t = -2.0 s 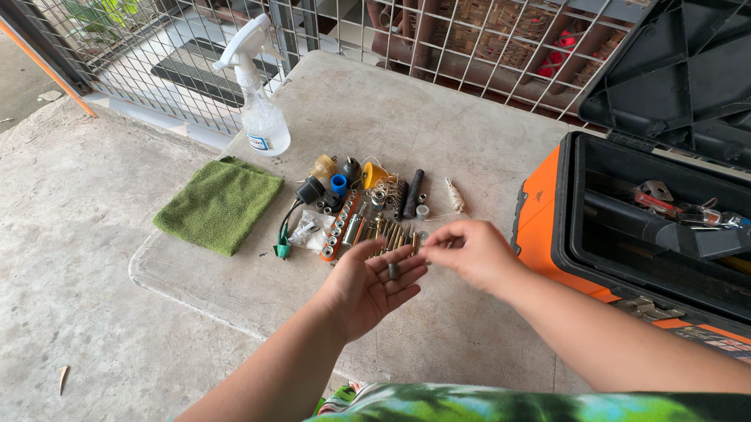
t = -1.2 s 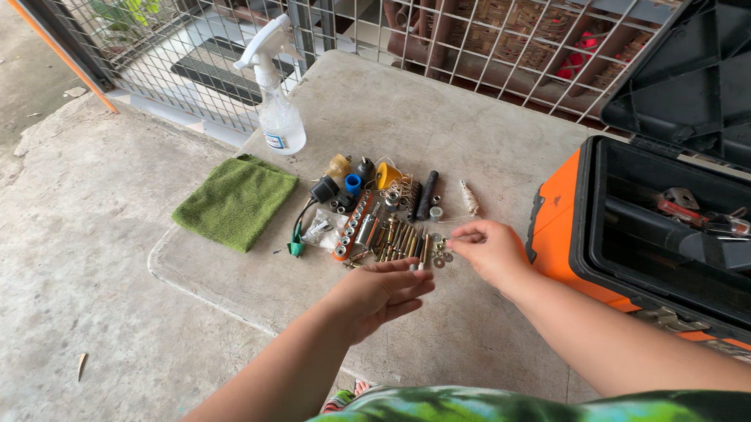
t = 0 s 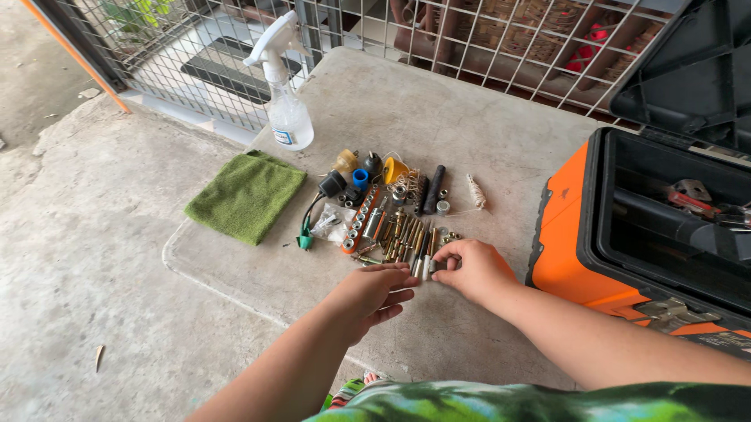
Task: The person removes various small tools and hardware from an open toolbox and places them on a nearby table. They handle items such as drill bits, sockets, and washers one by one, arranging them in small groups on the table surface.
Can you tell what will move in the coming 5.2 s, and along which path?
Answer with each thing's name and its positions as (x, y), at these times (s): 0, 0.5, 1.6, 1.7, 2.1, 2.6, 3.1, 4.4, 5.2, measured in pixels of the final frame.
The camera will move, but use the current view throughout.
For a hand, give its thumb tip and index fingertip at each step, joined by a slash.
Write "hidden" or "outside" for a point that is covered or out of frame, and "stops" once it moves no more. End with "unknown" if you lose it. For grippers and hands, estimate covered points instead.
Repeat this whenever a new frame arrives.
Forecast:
left hand: (403, 272)/(410, 267) (419, 280)/(424, 277) (454, 317)/(448, 285) (448, 316)/(440, 285) (515, 328)/(523, 299) outside outside outside outside
right hand: (436, 279)/(439, 264) (457, 266)/(457, 254) (677, 389)/(654, 373) (681, 390)/(658, 372) (736, 398)/(705, 378) outside outside outside outside

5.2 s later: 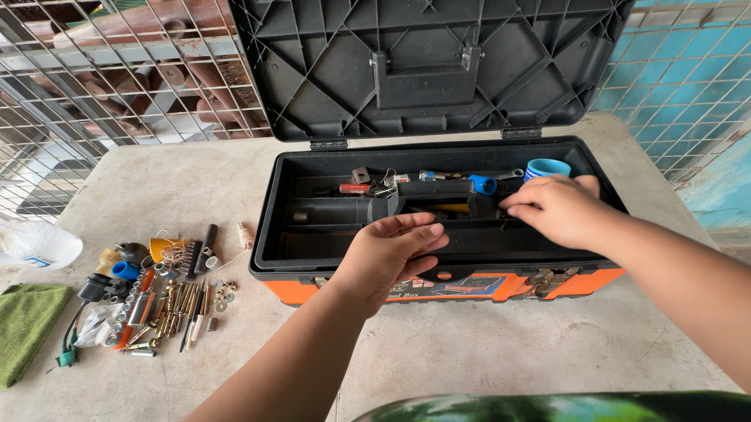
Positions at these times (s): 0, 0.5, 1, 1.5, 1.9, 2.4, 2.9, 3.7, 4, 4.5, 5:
small metal nut: hidden hidden (441, 230) (437, 238) (434, 246) (431, 247) stops
small brass nut: hidden hidden hidden hidden hidden hidden hidden hidden hidden (495, 199) (416, 254)
left hand: (433, 228)/(432, 222) (434, 229)/(434, 224) (437, 237)/(446, 228) (408, 236)/(445, 231) (401, 232)/(444, 228) stops
right hand: (515, 212)/(509, 210) (500, 222)/(506, 219) (447, 223)/(442, 228) (454, 211)/(449, 212) (528, 182)/(520, 181) (510, 219)/(503, 214) (496, 211)/(495, 211) (535, 225)/(521, 210) (532, 230)/(518, 214) (504, 208)/(498, 202) (468, 204)/(466, 199)

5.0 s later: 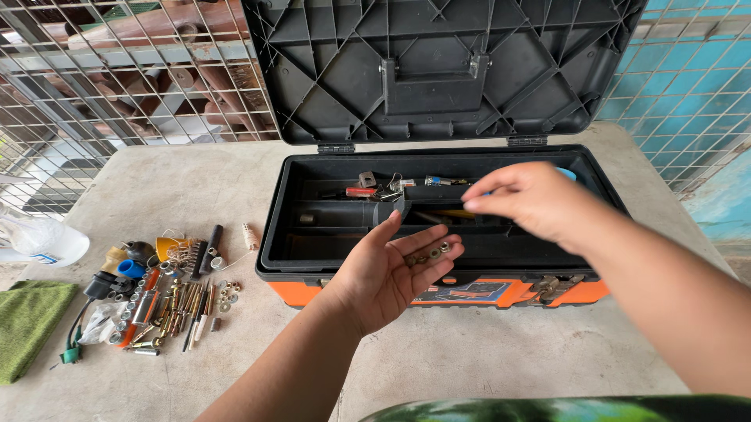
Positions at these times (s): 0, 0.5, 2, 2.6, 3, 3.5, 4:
right hand: (475, 208)/(472, 203) (534, 226)/(515, 220) (521, 207)/(515, 204) (516, 226)/(512, 224) (517, 228)/(514, 227) (500, 214)/(499, 215) (481, 204)/(474, 199)

